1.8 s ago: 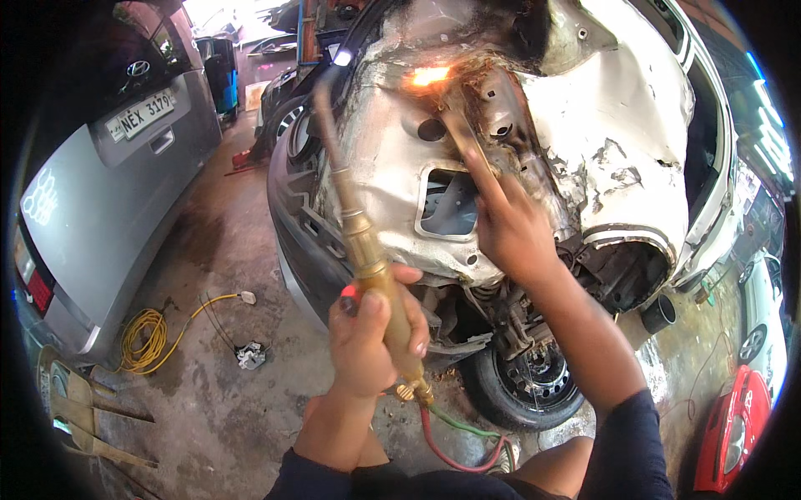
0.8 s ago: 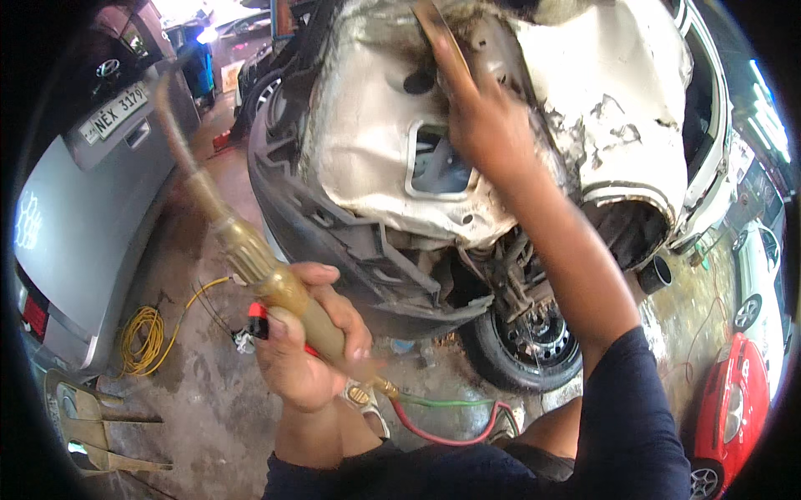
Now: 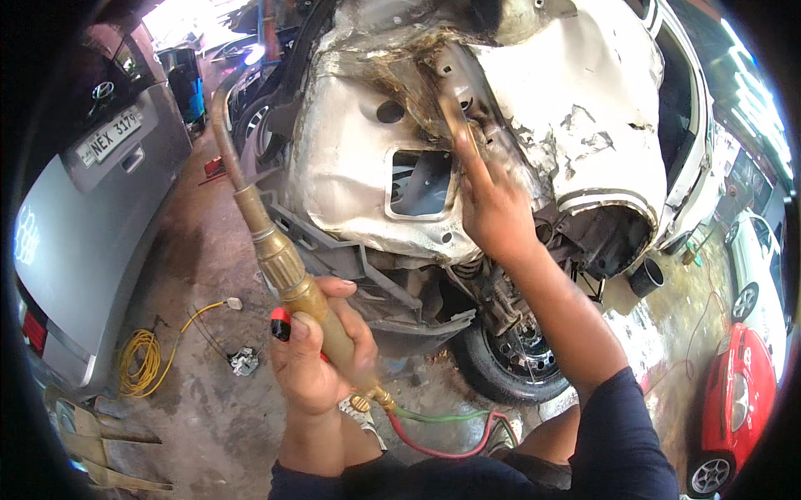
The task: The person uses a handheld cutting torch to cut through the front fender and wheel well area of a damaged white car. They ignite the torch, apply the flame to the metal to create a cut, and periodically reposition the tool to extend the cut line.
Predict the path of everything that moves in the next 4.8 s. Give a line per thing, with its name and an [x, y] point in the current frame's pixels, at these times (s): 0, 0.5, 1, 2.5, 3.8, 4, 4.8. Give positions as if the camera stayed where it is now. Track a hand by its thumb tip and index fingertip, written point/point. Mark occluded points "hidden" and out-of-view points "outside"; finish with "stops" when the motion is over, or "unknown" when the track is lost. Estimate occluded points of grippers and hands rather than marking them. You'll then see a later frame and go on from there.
brass gas torch with hoses: [294, 285] [372, 256] [410, 217] [425, 195] [242, 304] [234, 307] [220, 333]
wooden-handled wire brush: [456, 122] [516, 220] [608, 358] [615, 360] [433, 53] [439, 51] [433, 91]
red lighter: [282, 324] [347, 287] [388, 234] [404, 212] [238, 339] [224, 338] [212, 364]
left hand: [286, 324]/[339, 285] [364, 279]/[402, 270] [409, 223]/[433, 227] [426, 199]/[447, 208] [227, 331]/[275, 282] [216, 329]/[261, 283] [202, 358]/[252, 303]
right hand: [474, 182]/[463, 128] [524, 277]/[524, 231] [595, 379]/[612, 354] [596, 383]/[618, 363] [453, 123]/[439, 60] [462, 129]/[453, 67] [455, 163]/[442, 104]

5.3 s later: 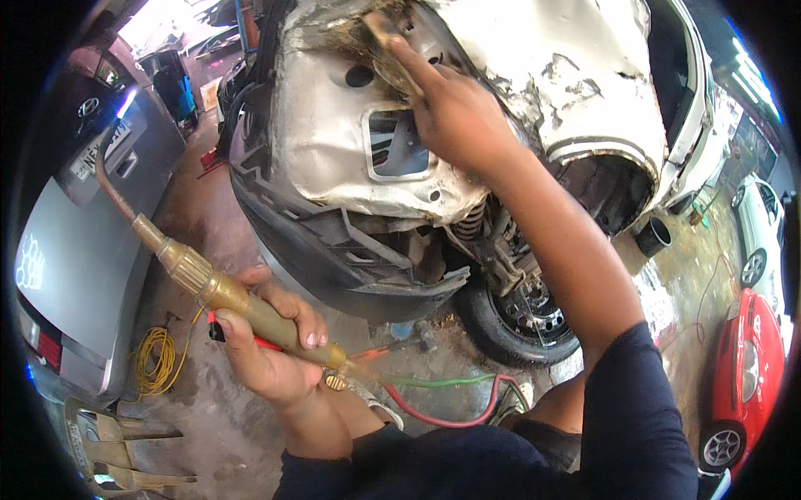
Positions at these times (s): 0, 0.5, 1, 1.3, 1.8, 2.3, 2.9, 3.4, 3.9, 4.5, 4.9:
brass gas torch with hoses: [223, 291] [237, 285] [381, 213] [372, 208] [398, 224] [409, 191] [411, 179] [369, 194] [286, 236] [289, 281] [418, 328]
wooden-handled wire brush: [389, 43] [382, 45] [509, 173] [537, 236] [561, 275] [558, 255] [517, 206] [441, 105] [403, 77] [518, 267] [517, 307]
red lighter: [218, 326] [234, 320] [359, 244] [361, 218] [378, 215] [394, 212] [395, 205] [352, 225] [271, 265] [293, 320] [452, 369]
left hand: [206, 323]/[255, 269] [226, 310]/[272, 260] [379, 234]/[404, 233] [376, 206]/[397, 212] [400, 204]/[416, 212] [413, 199]/[429, 205] [414, 193]/[432, 197] [369, 211]/[396, 203] [274, 257]/[322, 225] [290, 309]/[331, 260] [470, 351]/[473, 331]
right hand: [438, 108]/[409, 51] [443, 120]/[410, 65] [524, 223]/[523, 167] [550, 291]/[561, 237] [562, 315]/[574, 270] [559, 293]/[566, 246] [523, 254]/[522, 197] [470, 161]/[446, 101] [440, 131]/[405, 84] [535, 308]/[526, 267] [507, 412]/[498, 366]

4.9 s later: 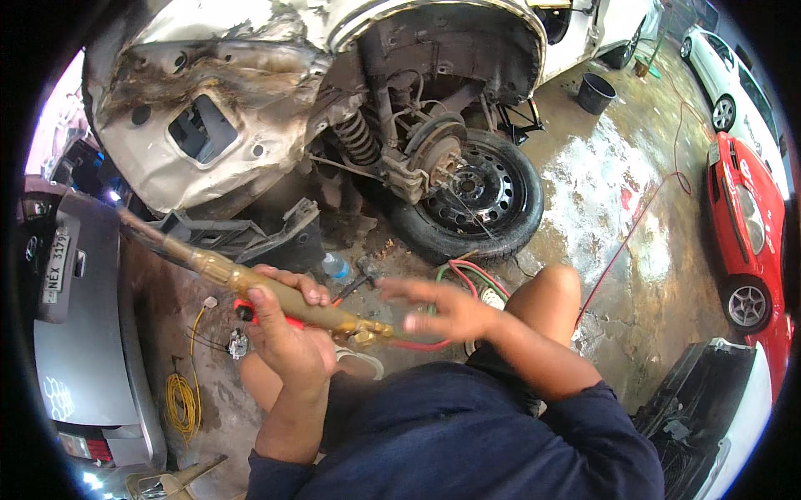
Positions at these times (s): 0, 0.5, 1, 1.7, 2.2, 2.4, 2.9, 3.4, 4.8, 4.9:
brass gas torch with hoses: [244, 280] [443, 223] [508, 186] [483, 205] [483, 205] [483, 205] [483, 205] hidden hidden hidden
wooden-handled wire brush: [423, 210] [444, 256] [461, 296] hidden hidden hidden hidden hidden hidden hidden
red lighter: [247, 311] [421, 258] [289, 357] [313, 330] hidden hidden hidden hidden hidden hidden
black cable with white connector: hidden hidden hidden hidden hidden hidden hidden [162, 69] [216, 65] [220, 67]
left hand: [246, 290]/[270, 266] [445, 249]/[446, 243] [295, 350]/[289, 334] [311, 336]/[307, 322] [337, 369]/[332, 362] [290, 366]/[301, 379] [164, 444]/[178, 454] [96, 309]/[102, 305] [222, 158]/[244, 175] [225, 161]/[246, 178]
right hand: [407, 333]/[387, 283] [455, 335]/[459, 301] [495, 203]/[499, 202] [469, 220]/[477, 201] [438, 271]/[419, 270] [366, 193]/[347, 208] unknown

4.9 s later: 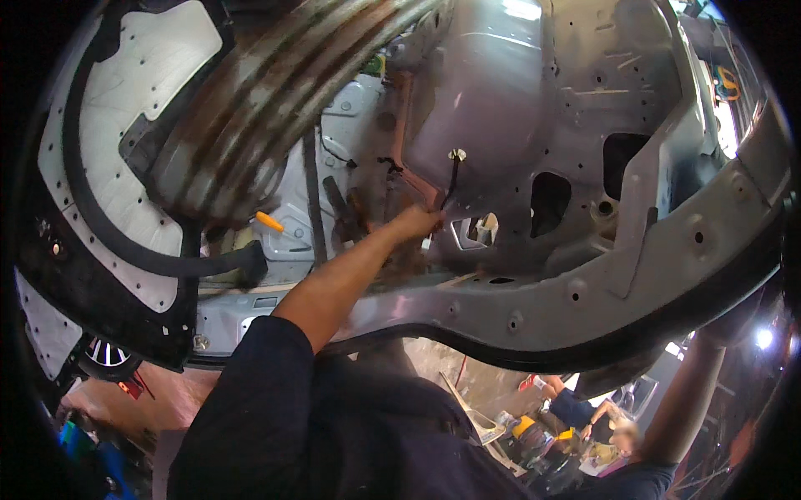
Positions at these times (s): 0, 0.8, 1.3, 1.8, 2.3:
black cable with white connector: [453, 172] [461, 166] [459, 154] stops
left hand: [444, 220]/[433, 214] [460, 188]/[454, 166] [463, 171]/[456, 151] [457, 168]/[447, 151] [461, 157]/[443, 141]

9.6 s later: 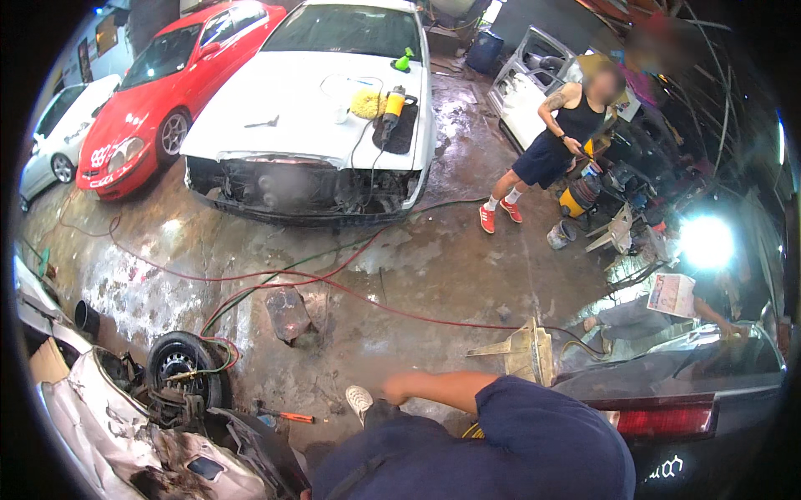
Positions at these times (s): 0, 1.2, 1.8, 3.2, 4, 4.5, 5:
left hand: [319, 456]/[317, 461] [355, 474]/[359, 474] outside [145, 480]/[146, 482] outside outside outside
right hand: [394, 400]/[389, 395] [314, 356]/[306, 351] unknown

